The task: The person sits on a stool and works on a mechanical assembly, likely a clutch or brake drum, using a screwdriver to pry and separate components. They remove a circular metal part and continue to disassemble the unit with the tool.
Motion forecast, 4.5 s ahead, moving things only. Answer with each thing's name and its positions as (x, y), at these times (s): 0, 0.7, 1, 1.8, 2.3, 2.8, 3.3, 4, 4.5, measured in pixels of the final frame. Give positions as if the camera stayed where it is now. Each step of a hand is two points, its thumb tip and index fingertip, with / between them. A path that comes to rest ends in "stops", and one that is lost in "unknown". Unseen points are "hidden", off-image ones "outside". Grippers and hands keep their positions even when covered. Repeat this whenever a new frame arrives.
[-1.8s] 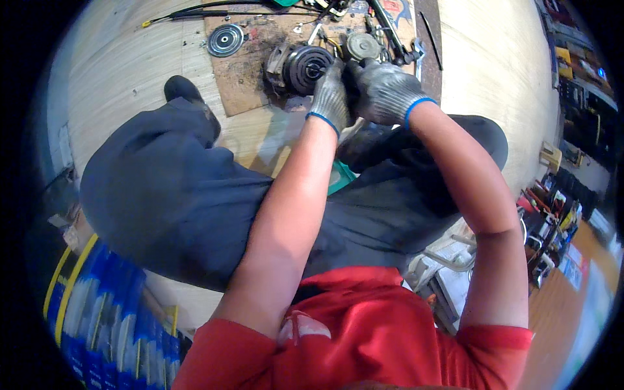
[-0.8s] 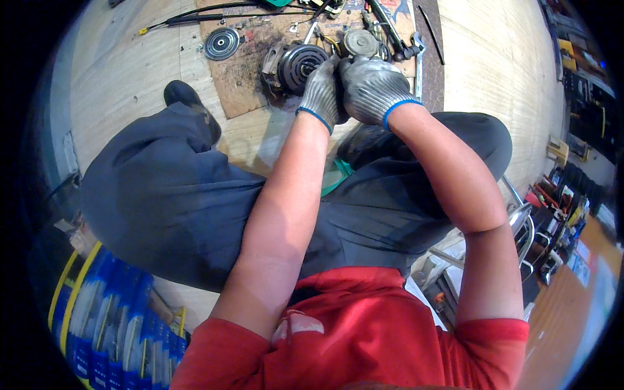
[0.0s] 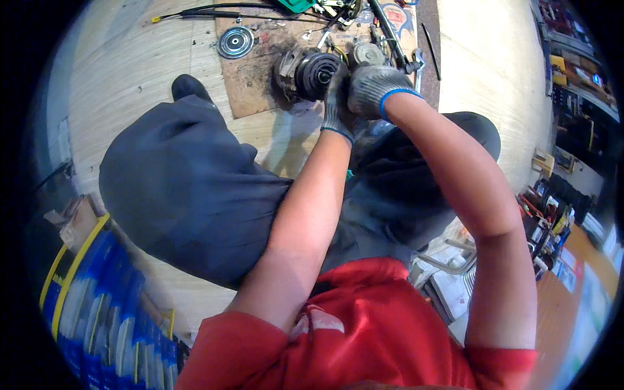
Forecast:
snap ring pliers: hidden (337, 76) (338, 75) (338, 75) (343, 76) (326, 51) (313, 31) (310, 29) (317, 35)
left hand: (339, 64)/(366, 62) (350, 65)/(375, 65) (350, 63)/(375, 64) (350, 60)/(377, 59) (356, 61)/(383, 61) (352, 49)/(381, 51) (359, 77)/(370, 87) (359, 82)/(371, 91) (362, 88)/(373, 99)
right hand: (358, 99)/(361, 92) (365, 105)/(367, 95) (364, 103)/(368, 93) (375, 93)/(375, 88) (383, 97)/(384, 93) (375, 92)/(374, 70) (329, 47)/(333, 43) (327, 44)/(330, 44) (339, 54)/(336, 49)

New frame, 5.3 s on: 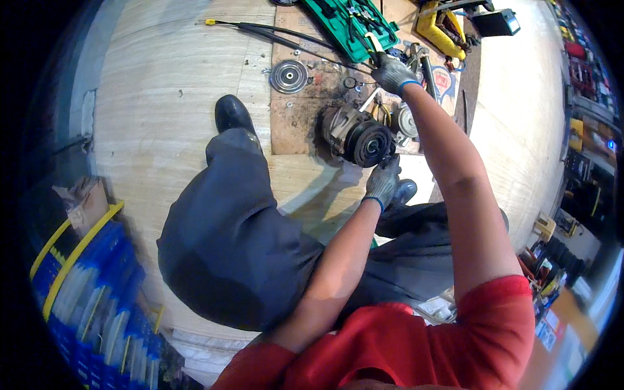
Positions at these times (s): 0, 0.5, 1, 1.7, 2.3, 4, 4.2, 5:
metal compressor with black pulley: (359, 137) (359, 137) (359, 137) (355, 135) (345, 133) (345, 126) (345, 128) (307, 112)
snap ring pliers: (372, 57) (362, 44) hidden hidden hidden hidden hidden hidden
left hand: (398, 157)/(398, 160) (412, 178)/(412, 178) (413, 187)/(412, 188) (456, 2)/outside (483, 100)/(436, 49) (333, 122)/(324, 104) (347, 113)/(332, 112) (294, 95)/(291, 102)
right hand: (375, 69)/(380, 63) (356, 54)/(377, 28) (461, 142)/(466, 126) (359, 163)/(388, 121) (346, 155)/(368, 110) (376, 130)/(370, 129) (371, 129)/(365, 138) (337, 124)/(335, 122)

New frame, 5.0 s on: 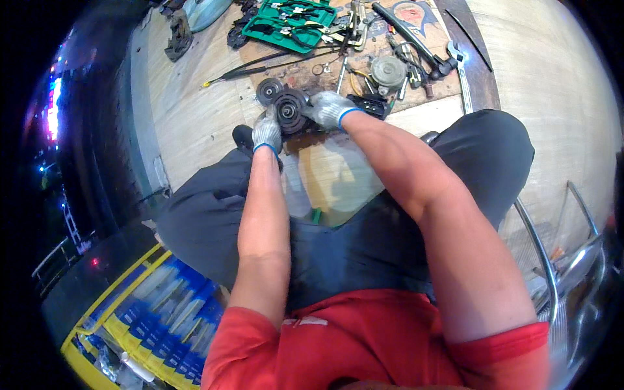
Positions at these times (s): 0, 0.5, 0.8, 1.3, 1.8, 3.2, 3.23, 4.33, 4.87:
metal compressor with black pulley: (292, 111) (293, 111) (300, 112) (300, 104) (307, 104) stops
left hand: (268, 105)/(278, 109) (278, 112)/(276, 108) (286, 110)/(283, 105) (322, 106)/(278, 86) (311, 128)/(295, 83) (301, 126)/(286, 84) (303, 127)/(286, 85) (298, 98)/(281, 95) (306, 103)/(287, 92)
right hand: (302, 110)/(312, 108) (322, 108)/(329, 98) (329, 96)/(337, 97) (326, 94)/(326, 92) (318, 100)/(318, 93) (329, 111)/(330, 103) (331, 109)/(332, 103) (324, 90)/(321, 88) (332, 91)/(320, 92)

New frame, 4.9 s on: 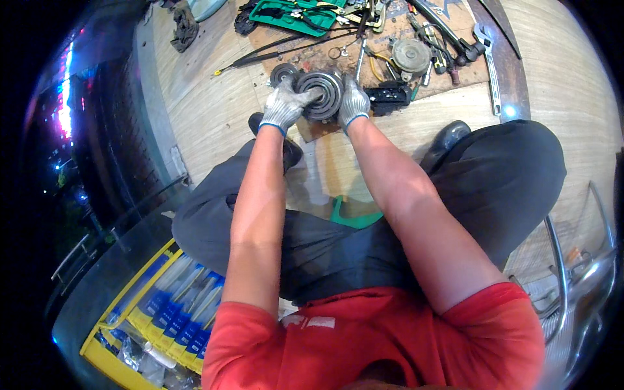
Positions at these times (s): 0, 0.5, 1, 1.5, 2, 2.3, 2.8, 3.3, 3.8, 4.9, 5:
metal compressor with black pulley: (321, 96) (319, 91) (318, 91) (306, 103) (313, 102) (315, 104) (315, 106) (317, 103) (316, 107) (324, 95) (321, 97)
long dark flat pry bar: (503, 26) (503, 26) (503, 26) (503, 26) (503, 26) (503, 26) (503, 26) (502, 15) (490, 12) (347, 126) (343, 124)
left hand: (323, 91)/(302, 79) (307, 79)/(294, 84) (314, 87)/(298, 84) (303, 98)/(293, 90) (313, 100)/(284, 83) (311, 97)/(281, 86) (312, 98)/(282, 90) (315, 96)/(287, 88) (308, 108)/(280, 101) (315, 75)/(288, 78) (313, 77)/(287, 80)
right hand: (351, 75)/(337, 76) (341, 72)/(338, 79) (341, 70)/(340, 83) (325, 81)/(340, 79) (333, 81)/(343, 85) (368, 79)/(371, 81) (476, 46)/(470, 57) (503, 48)/(505, 54) (502, 43)/(509, 43) (360, 137)/(367, 134) (354, 137)/(362, 135)

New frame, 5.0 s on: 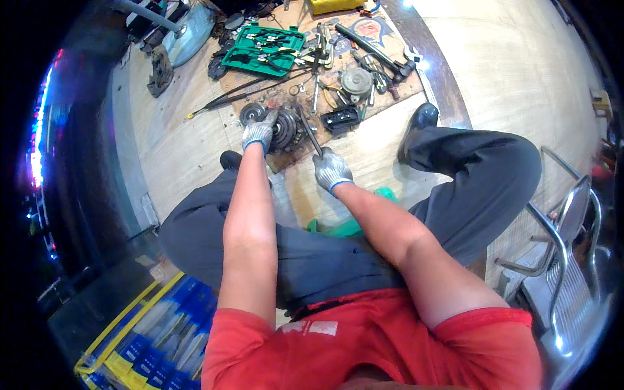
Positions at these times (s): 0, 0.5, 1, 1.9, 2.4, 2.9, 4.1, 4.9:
long dark flat pry bar: (309, 132) (309, 133) (318, 133) (328, 134) (334, 141) (339, 141) (324, 134) (337, 136)
left hand: (277, 110)/(253, 118) (275, 111)/(252, 120) (287, 106)/(262, 114) (265, 113)/(249, 123) (264, 111)/(255, 104) (294, 142)/(267, 98) (277, 146)/(250, 112) (281, 148)/(267, 105)
right hand: (317, 157)/(323, 157) (317, 159)/(326, 163) (329, 149)/(337, 156) (320, 150)/(324, 159) (329, 150)/(337, 159) (333, 146)/(352, 163) (324, 149)/(334, 151) (324, 146)/(333, 146)

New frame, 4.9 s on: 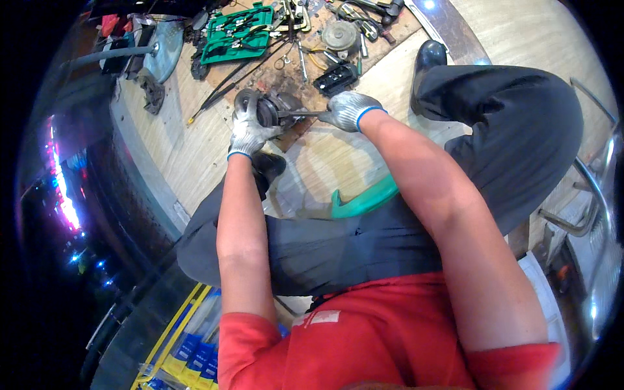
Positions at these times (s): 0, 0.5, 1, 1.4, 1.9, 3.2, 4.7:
metal compressor with black pulley: (274, 110) (270, 112) (268, 114) (269, 113) (269, 114) (260, 118) (269, 112)
long dark flat pry bar: (306, 114) (304, 115) (301, 113) (301, 114) (299, 116) (312, 124) (274, 99)
left hand: (280, 128)/(253, 90) (279, 128)/(249, 95) (277, 127)/(242, 98) (276, 129)/(244, 99) (272, 130)/(242, 102) (273, 123)/(227, 113) (275, 130)/(239, 99)
right hand: (319, 117)/(334, 113) (321, 115)/(335, 113) (317, 113)/(334, 110) (317, 114)/(333, 111) (313, 115)/(330, 111) (312, 122)/(327, 118) (284, 115)/(287, 123)

